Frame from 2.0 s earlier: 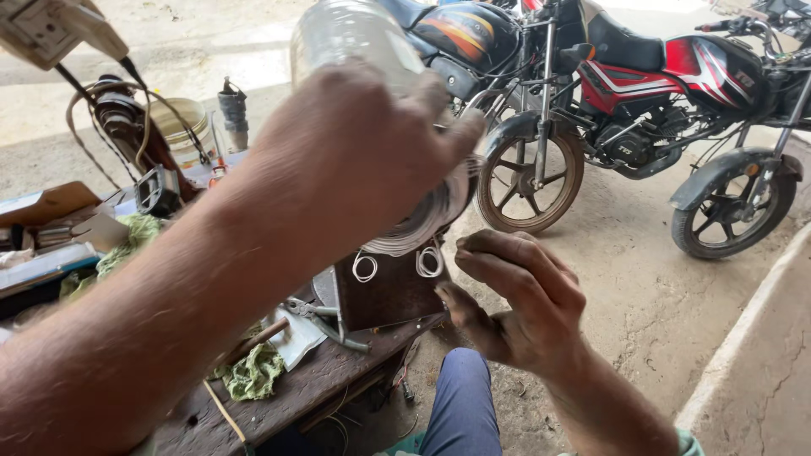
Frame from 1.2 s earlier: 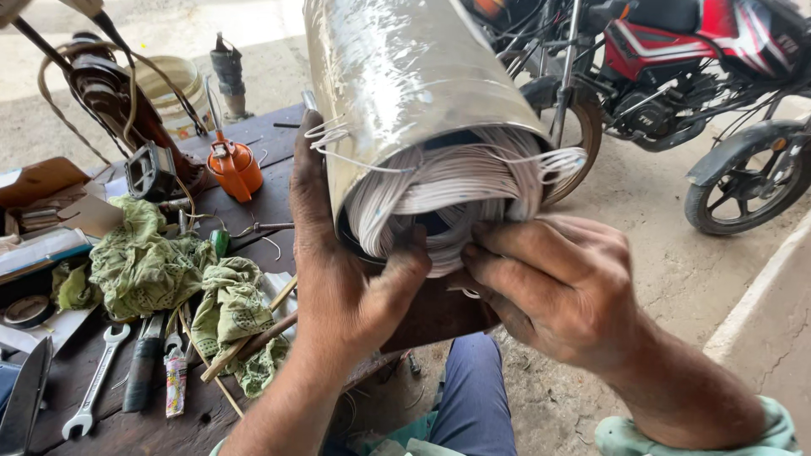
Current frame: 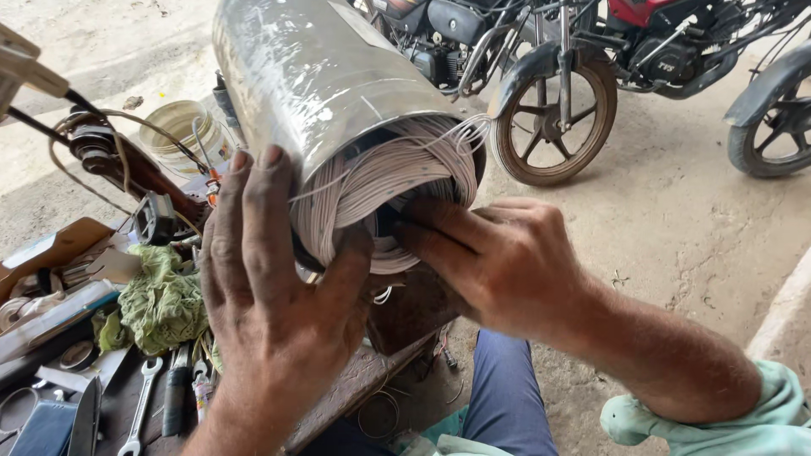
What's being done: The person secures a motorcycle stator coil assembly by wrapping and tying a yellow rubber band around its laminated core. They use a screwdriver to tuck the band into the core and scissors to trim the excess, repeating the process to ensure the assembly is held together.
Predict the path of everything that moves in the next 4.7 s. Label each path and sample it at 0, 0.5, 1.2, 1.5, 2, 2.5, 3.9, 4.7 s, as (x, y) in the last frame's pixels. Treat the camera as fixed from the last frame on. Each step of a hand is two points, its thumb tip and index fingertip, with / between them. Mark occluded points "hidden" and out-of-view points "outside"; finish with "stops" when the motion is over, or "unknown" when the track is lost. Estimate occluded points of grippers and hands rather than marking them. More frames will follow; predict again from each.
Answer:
metal stator cylinder with white windings: (355, 120) (347, 125) (264, 136) (264, 136) (264, 136) (309, 106) (305, 120) (305, 120)
left hand: (368, 246)/(365, 222) (379, 276)/(353, 234) (319, 301)/(240, 220) (250, 259)/(202, 112) (255, 260)/(184, 118) (367, 258)/(356, 223) (314, 274)/(268, 237) (305, 258)/(275, 199)
right hand: (422, 258)/(414, 239) (414, 243)/(404, 233) unknown

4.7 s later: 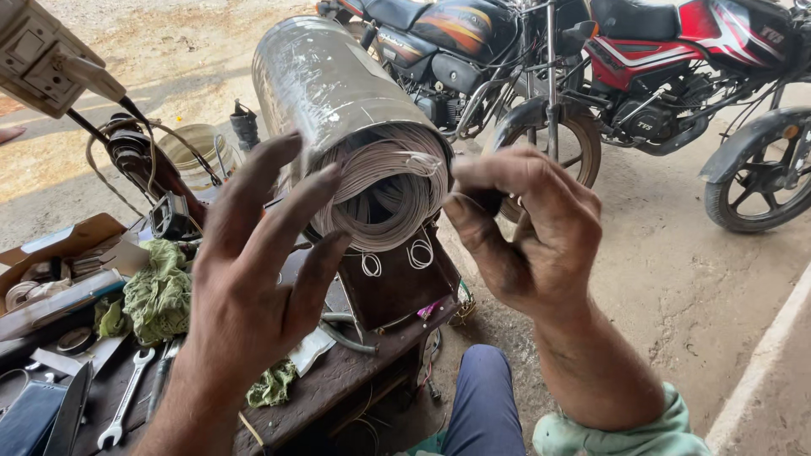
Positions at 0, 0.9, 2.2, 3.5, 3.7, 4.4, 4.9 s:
metal stator cylinder with white windings: (352, 129) (352, 129) (352, 129) (352, 129) (352, 129) (333, 102) (330, 109)
left hand: (342, 235)/(330, 179) (370, 282)/(373, 267) (358, 345)/(339, 319) (448, 366)/(445, 324) (428, 378)/(423, 351) (323, 250)/(338, 203) (325, 255)/(347, 221)
right hand: (451, 199)/(459, 186) (460, 236)/(455, 221) (541, 217)/(545, 206) (433, 299)/(445, 278) (432, 301)/(444, 283) (385, 246)/(371, 199) (402, 240)/(392, 229)

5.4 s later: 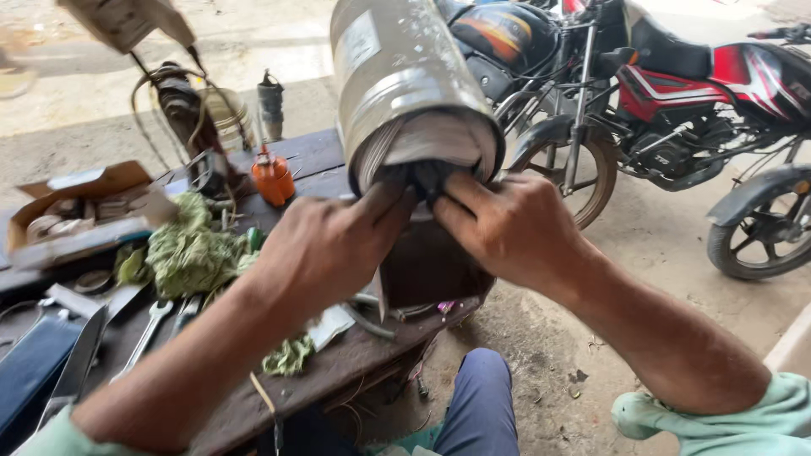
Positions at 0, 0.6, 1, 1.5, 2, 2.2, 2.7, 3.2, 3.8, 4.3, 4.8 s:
metal stator cylinder with white windings: (412, 95) (412, 80) (417, 88) (410, 77) (414, 67) (416, 66) (423, 84) (393, 144) stops
green rag: (193, 256) (193, 256) (193, 256) (193, 256) (193, 256) (193, 256) (193, 256) (193, 256) (193, 256) (208, 271) (207, 249)
long flat wooden stick: (370, 288) (370, 288) (370, 288) (370, 288) (370, 288) (370, 288) (370, 288) (370, 288) (370, 288) (370, 288) (264, 280)
left hand: (383, 225)/(403, 196) (393, 212)/(402, 194) (411, 229)/(412, 205) (414, 166)/(404, 73) (410, 132)/(404, 84) (412, 134)/(406, 92) (422, 148)/(400, 86) (341, 266)/(296, 209) (287, 421)/(279, 427) (263, 300)/(192, 248) (185, 216)/(169, 212)
right hand: (456, 220)/(447, 207) (450, 208)/(452, 203) (444, 221)/(461, 204) (447, 163)/(471, 74) (461, 136)/(482, 91) (468, 128)/(483, 90) (446, 152)/(476, 86) (436, 278)/(444, 259) (458, 298)/(471, 287) (461, 289)/(478, 278) (464, 289)/(479, 279)

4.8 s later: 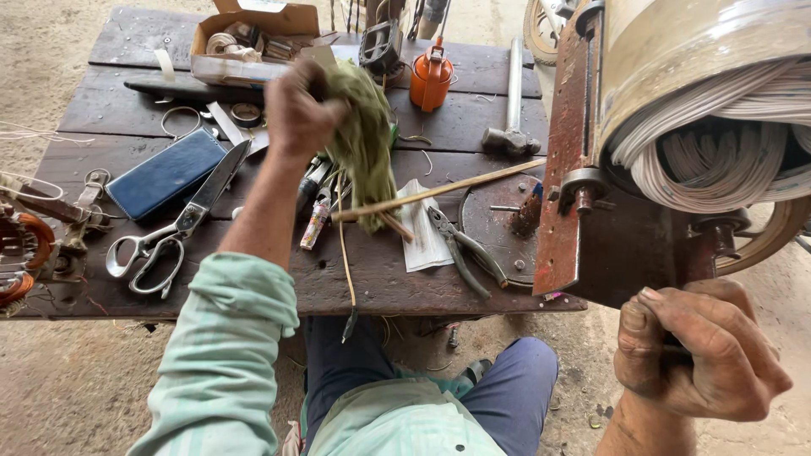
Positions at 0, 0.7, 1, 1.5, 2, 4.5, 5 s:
green rag: (357, 127) (334, 75) (344, 102) (345, 106) (348, 95) hidden hidden
green-handled screwdriver: hidden (322, 156) hidden hidden hidden (399, 362) (379, 311)
left hand: (350, 84)/(339, 74) (315, 21)/(321, 2) (353, 100)/(359, 68) (332, 141)/(325, 134) (351, 126)/(373, 104) (413, 380)/(415, 376) (393, 323)/(395, 311)
right hand: (634, 301)/(656, 298) (633, 315)/(654, 308) (615, 322)/(652, 305) (640, 330)/(673, 288) (649, 312)/(667, 302) unknown

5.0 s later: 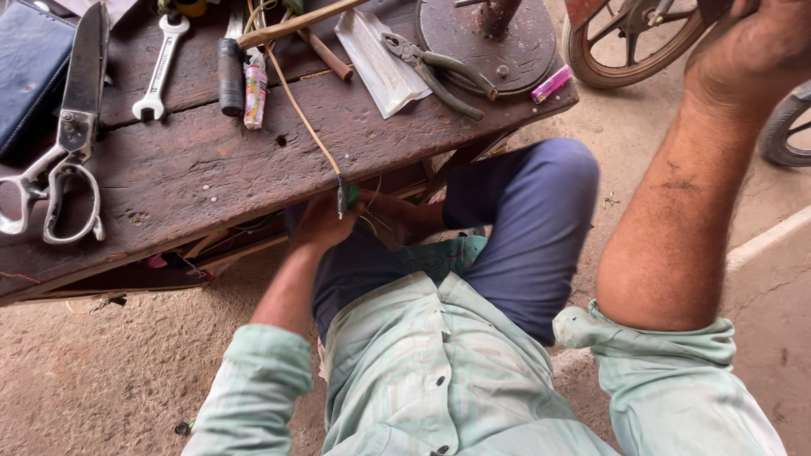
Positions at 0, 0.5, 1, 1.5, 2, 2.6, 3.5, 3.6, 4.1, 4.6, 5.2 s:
green-handled screwdriver: (351, 196) (411, 186) (426, 201) (431, 209) (417, 205) outside (654, 120) (647, 109) outside (564, 35) outside
yellow band: hidden hidden (419, 235) (438, 228) (504, 198) (467, 89) (688, 13) (662, 28) (597, 65) (640, 97) (660, 109)
left hand: (371, 203)/(368, 192) (432, 178)/(415, 164) (457, 205)/(453, 194) (450, 222)/(455, 210) (436, 225)/(445, 208) (391, 49)/(418, 17) (620, 126)/(672, 89) (611, 123)/(665, 79) (534, 24)/(555, 4) (546, 66)/outside outside

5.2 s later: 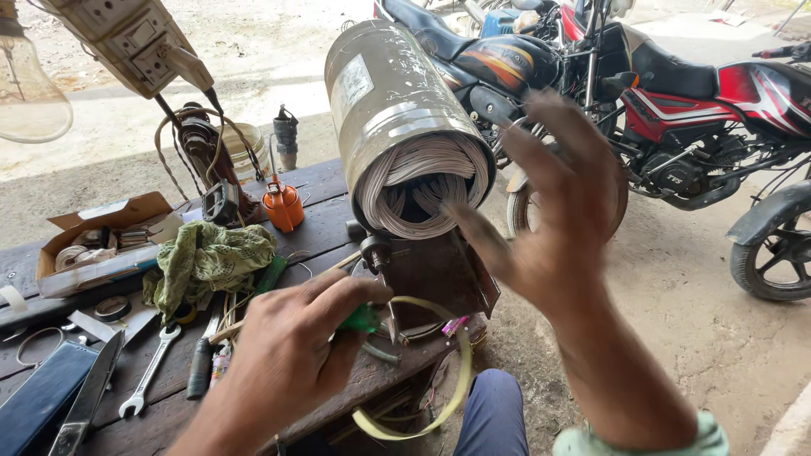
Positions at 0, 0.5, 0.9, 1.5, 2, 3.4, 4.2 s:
metal stator cylinder with white windings: (408, 127) (394, 124) (400, 138) (411, 191) (425, 189) stops
rusty metal swivel stand: (433, 279) (433, 265) (430, 276) (381, 311) (394, 312) stops
green-handled screwdriver: (361, 319) (405, 315) (406, 324) (380, 355) (416, 421) (459, 407) (593, 413)
yellow band: (450, 399) (417, 394) (399, 392) (414, 375) (434, 369) (425, 408) (393, 417)
left hand: (357, 327)/(377, 299) (417, 331)/(415, 290) (416, 327)/(373, 244) (427, 362)/(367, 273) (436, 404)/(403, 346) (371, 398)/(378, 389) (372, 415)/(379, 401)
right hand: (453, 202)/(512, 140) (434, 122)/(407, 91) (424, 121)/(404, 95) (390, 241)/(404, 161) (451, 433)/(463, 388) (467, 420)/(462, 401) (596, 440)/(617, 408)

